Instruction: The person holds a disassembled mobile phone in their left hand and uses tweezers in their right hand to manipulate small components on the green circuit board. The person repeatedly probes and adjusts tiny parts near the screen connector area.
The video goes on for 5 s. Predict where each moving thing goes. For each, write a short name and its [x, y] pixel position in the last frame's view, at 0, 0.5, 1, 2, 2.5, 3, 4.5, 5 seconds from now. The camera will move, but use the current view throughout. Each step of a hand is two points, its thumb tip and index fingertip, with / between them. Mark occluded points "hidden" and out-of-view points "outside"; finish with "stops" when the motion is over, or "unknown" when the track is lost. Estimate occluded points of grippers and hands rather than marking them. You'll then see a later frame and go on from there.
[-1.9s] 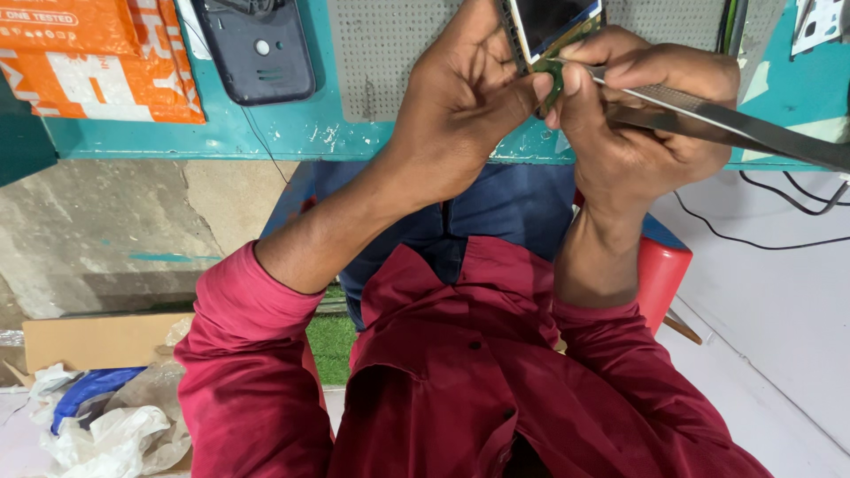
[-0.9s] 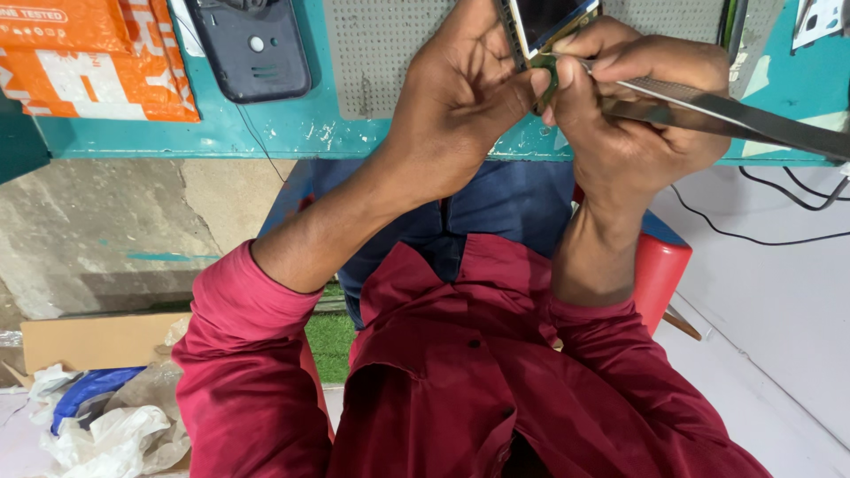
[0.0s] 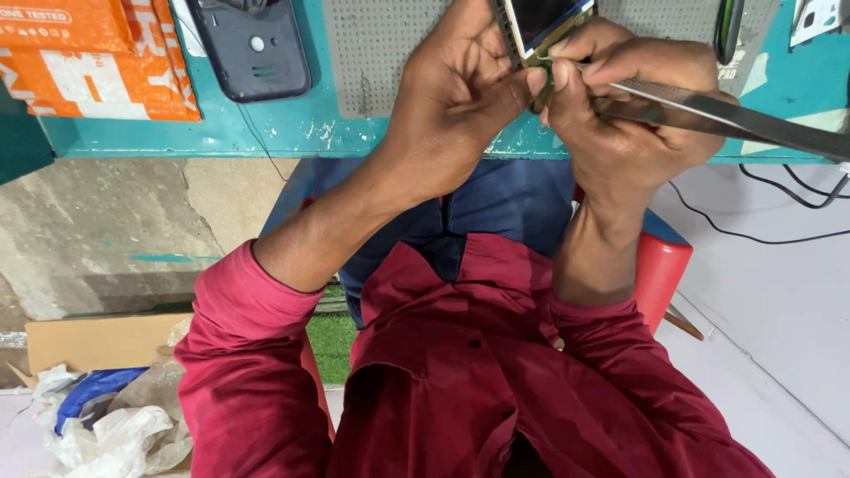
metal tweezers: [715, 116] [711, 116] [713, 117] [708, 117] [703, 120] [700, 120] [697, 120] [699, 114]
left hand: [543, 74]/outside [539, 77]/outside [534, 83]/outside [543, 74]/outside [540, 78]/outside [542, 75]/[531, 6] [534, 83]/outside [533, 82]/outside
right hand: [554, 52]/[611, 54] [550, 50]/[608, 54] [548, 54]/[604, 59] [546, 51]/[601, 55] [540, 57]/[594, 60] [542, 59]/[592, 66] [538, 52]/[588, 63] [540, 55]/[595, 60]

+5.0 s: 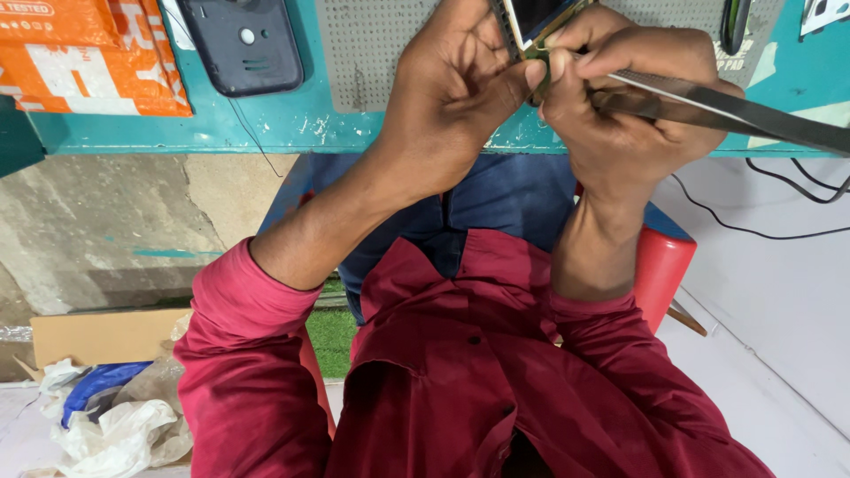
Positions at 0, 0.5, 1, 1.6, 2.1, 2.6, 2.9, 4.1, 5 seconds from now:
disassembled phone with green circuit board: [542, 20] [542, 24] [547, 27] [549, 21] [555, 25] stops
metal tweezers: [713, 106] [708, 119] [729, 98] [718, 83] [710, 99] [704, 116] [703, 116] [697, 115] [696, 114]
right hand: [545, 44]/[604, 49] [536, 44]/[594, 53] [592, 55]/[661, 51] [617, 72]/[687, 46] [578, 41]/[650, 51] [573, 54]/[645, 61] [573, 51]/[642, 61] [571, 49]/[633, 56] [570, 50]/[628, 55]

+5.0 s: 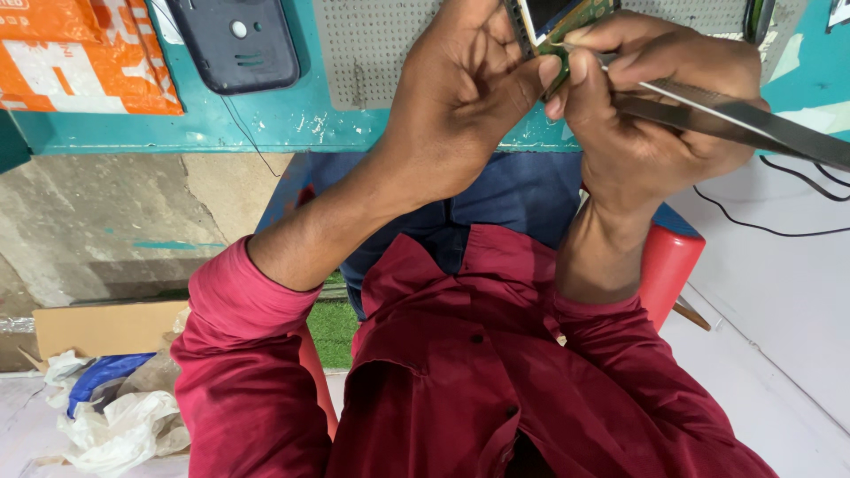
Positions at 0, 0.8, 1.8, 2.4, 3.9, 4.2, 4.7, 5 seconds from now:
metal tweezers: [715, 114] [753, 83] [765, 90] [761, 91] [767, 89] [764, 90] stops
right hand: [579, 44]/[642, 50] [626, 23]/[698, 30] [650, 16]/[720, 36] [639, 16]/[709, 33] [640, 16]/[711, 33] [636, 16]/[705, 30] stops

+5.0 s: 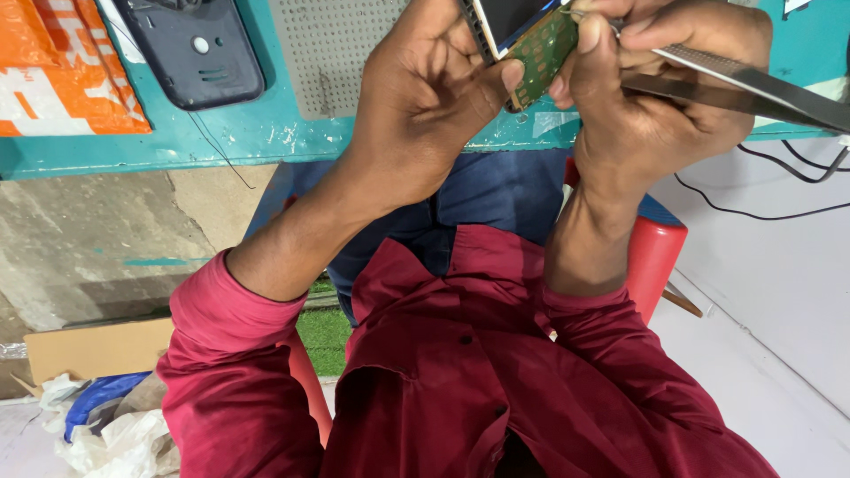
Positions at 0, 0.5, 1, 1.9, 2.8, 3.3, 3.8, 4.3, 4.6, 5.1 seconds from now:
right hand: [591, 7]/[660, 21] [596, 3]/[660, 18] [591, 6]/[657, 20] [577, 7]/[643, 21] [574, 9]/[641, 21] [585, 6]/[650, 24] [579, 7]/[644, 23] [577, 5]/[641, 20] [572, 7]/[640, 21] [569, 5]/[633, 21]

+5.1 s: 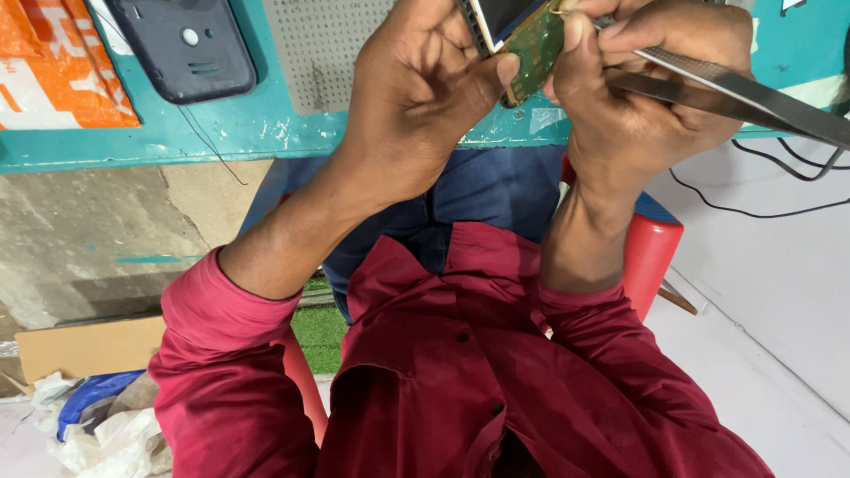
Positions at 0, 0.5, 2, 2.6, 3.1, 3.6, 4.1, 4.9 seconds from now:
metal tweezers: [708, 82] [710, 77] [679, 126] [670, 112] [667, 112] [664, 116] [663, 118] [705, 64]
left hand: [504, 68]/outside [509, 65]/outside [502, 70]/[493, 10] [504, 63]/[480, 59] [497, 65]/[468, 67] [502, 62]/[470, 72] [502, 62]/[469, 75] [491, 41]/[490, 3]
right hand: [570, 2]/[635, 18] [570, 3]/[639, 18] [529, 48]/[599, 59] [510, 41]/[581, 54] [510, 44]/[578, 55] [510, 44]/[574, 57] [511, 42]/[572, 63] [609, 48]/[690, 24]

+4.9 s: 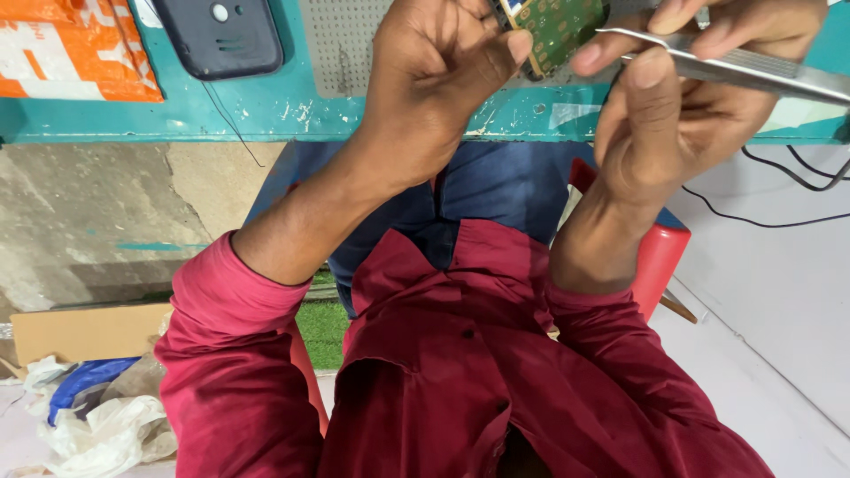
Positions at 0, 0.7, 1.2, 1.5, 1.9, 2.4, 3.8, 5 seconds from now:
metal tweezers: [737, 69] [716, 91] [710, 98] [709, 98] [704, 98] [705, 101] [696, 100] [692, 104]
left hand: [525, 38]/outside [545, 51]/[544, 7] [537, 57]/[532, 23] [545, 55]/[534, 26] [542, 53]/[535, 28] [541, 53]/[531, 33] [534, 58]/[536, 38] [540, 56]/[537, 43]
right hand: [644, 50]/[723, 30] [590, 29]/[673, 43] [582, 30]/[665, 46] [582, 30]/[662, 44] [577, 34]/[654, 44] [580, 37]/[655, 46] [574, 33]/[645, 44] [564, 43]/[633, 48]

